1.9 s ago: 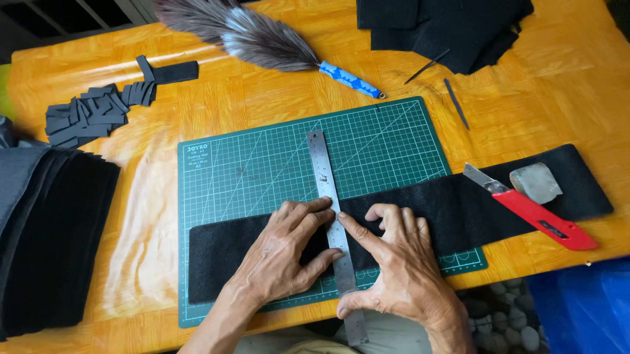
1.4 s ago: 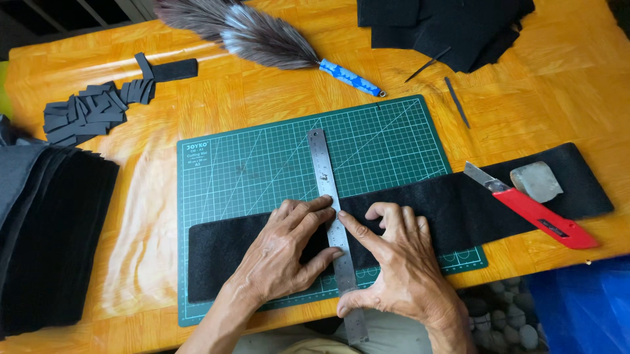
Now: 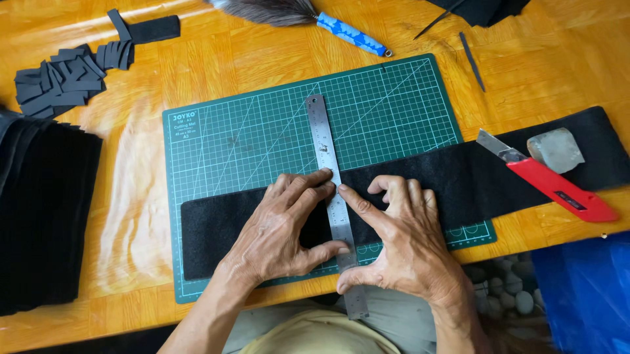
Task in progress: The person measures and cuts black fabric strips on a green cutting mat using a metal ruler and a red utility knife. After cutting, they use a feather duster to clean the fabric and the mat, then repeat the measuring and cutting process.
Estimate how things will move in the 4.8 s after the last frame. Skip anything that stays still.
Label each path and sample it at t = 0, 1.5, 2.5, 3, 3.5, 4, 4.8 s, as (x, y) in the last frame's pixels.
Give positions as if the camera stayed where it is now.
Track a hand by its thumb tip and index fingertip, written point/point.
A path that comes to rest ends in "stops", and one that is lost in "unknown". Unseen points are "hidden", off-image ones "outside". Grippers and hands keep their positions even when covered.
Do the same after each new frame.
metal ruler: (337, 206) (336, 211) (337, 211) (337, 210) (337, 211) (333, 216) (356, 186)
long black fabric strip: (433, 179) (433, 178) (432, 178) (431, 179) (431, 179) (441, 188) (389, 180)
left hand: (349, 252)/(332, 186) (351, 257)/(334, 190) (349, 257)/(333, 188) (349, 256)/(332, 188) (346, 262)/(332, 189) (331, 261)/(300, 165) (181, 233)/(156, 199)
right hand: (333, 295)/(340, 187) (334, 296)/(339, 189) (333, 297)/(340, 189) (333, 294)/(333, 196) (332, 295)/(335, 192) (345, 286)/(333, 180) (348, 180)/(378, 181)

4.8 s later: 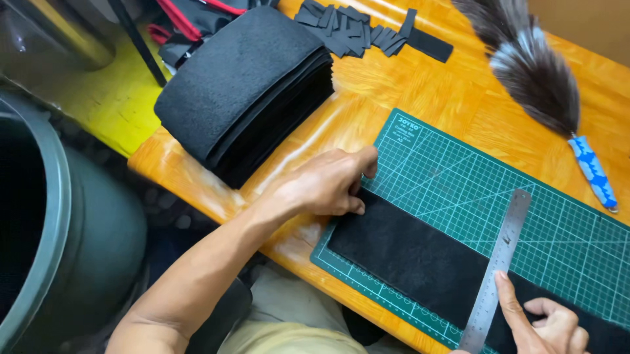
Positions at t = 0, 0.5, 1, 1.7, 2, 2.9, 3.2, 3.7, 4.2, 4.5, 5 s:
metal ruler: (492, 285) hidden hidden (491, 289) (482, 291) (509, 299) (502, 297) (497, 301) (487, 298) (487, 299) (494, 308)
long black fabric strip: (546, 313) (542, 290) (552, 295) (583, 325) (610, 339) outside stops
left hand: (359, 213)/(368, 175) (389, 254)/(383, 218) (374, 253)/(376, 203) (348, 231)/(367, 201) (346, 230)/(367, 202) (519, 326)/(541, 267) (496, 334)/(517, 269) (483, 337)/(515, 266) (463, 344)/(506, 263) (460, 345)/(505, 265) (470, 347)/(505, 273)

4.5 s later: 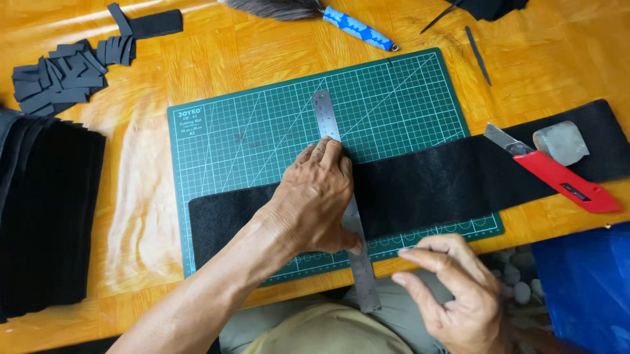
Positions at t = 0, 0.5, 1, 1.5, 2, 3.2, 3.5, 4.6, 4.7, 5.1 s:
red utility knife: (554, 173) (554, 173) (554, 173) (534, 160) (567, 168) (392, 221) (378, 220) (360, 210) (361, 208) (366, 208)
left hand: (359, 255)/(341, 166) (358, 254)/(338, 175) (361, 253)/(340, 176) (358, 252)/(340, 174) (362, 255)/(340, 178) (357, 252)/(347, 188) stops
right hand: (393, 272)/(400, 249) (364, 298)/(372, 260) (365, 296)/(366, 253) (542, 177)/(547, 159) (567, 189)/(594, 148) (380, 226)/(389, 174) (369, 226)/(375, 177) (352, 230)/(363, 172) (351, 228)/(362, 168) (357, 233)/(358, 173)

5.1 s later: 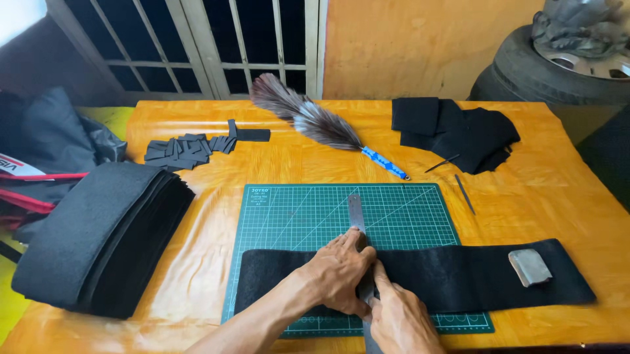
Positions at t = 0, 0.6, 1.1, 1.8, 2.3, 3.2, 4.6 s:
red utility knife: (375, 293) (379, 310) (379, 324) outside outside (397, 280) (384, 289)
left hand: (368, 321)/(366, 262) (369, 324)/(365, 264) (367, 322)/(365, 261) (367, 323)/(367, 256) (367, 324)/(367, 258) (371, 307)/(361, 266) (367, 315)/(363, 266)
right hand: (369, 302)/(374, 255) (376, 318)/(377, 274) (373, 328)/(376, 282) outside/(380, 308) outside/(384, 331) (368, 302)/(406, 256) (376, 290)/(382, 257)

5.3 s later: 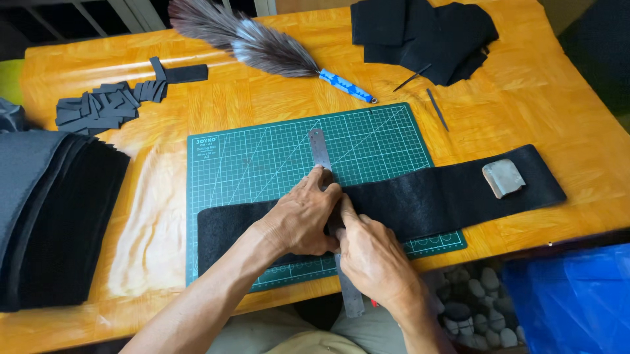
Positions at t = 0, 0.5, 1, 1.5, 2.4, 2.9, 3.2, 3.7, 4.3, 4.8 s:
red utility knife: (344, 234) (345, 242) (351, 265) (353, 279) (359, 289) (360, 298) (373, 294) (351, 225) (345, 230) (345, 240)
right hand: (340, 230)/(342, 193) (343, 246)/(343, 204) (342, 268)/(345, 223) (345, 290)/(349, 239) (353, 312)/(358, 258) (355, 320)/(359, 266) (365, 308)/(368, 255) (342, 228)/(349, 188) (339, 229)/(341, 191) (343, 241)/(342, 200)

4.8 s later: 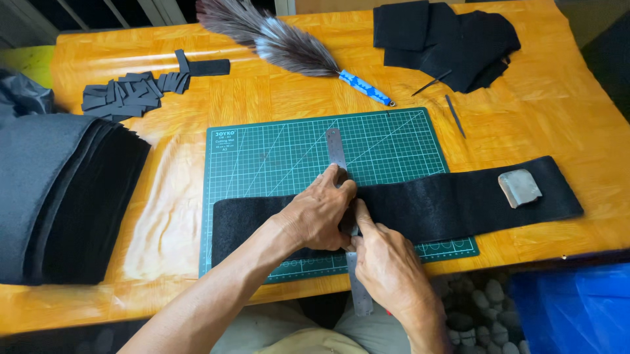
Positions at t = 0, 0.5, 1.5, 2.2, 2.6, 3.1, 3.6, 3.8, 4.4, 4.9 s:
red utility knife: (358, 238) (362, 259) (369, 292) (395, 234) (381, 229) (362, 230) (356, 245) (360, 259) (389, 314) (411, 205)
long black fabric strip: (409, 209) (409, 209) (409, 209) (409, 209) (409, 209) (409, 209) (409, 209) (409, 209) (409, 209) (451, 193)
right hand: (356, 240)/(358, 199) (356, 265)/(359, 221) (363, 310)/(367, 257) (387, 241)/(394, 199) (372, 235)/(380, 194) (354, 228)/(358, 193) (358, 251)/(357, 211) (356, 267)/(360, 224) (377, 320)/(383, 261) (401, 213)/(411, 182)

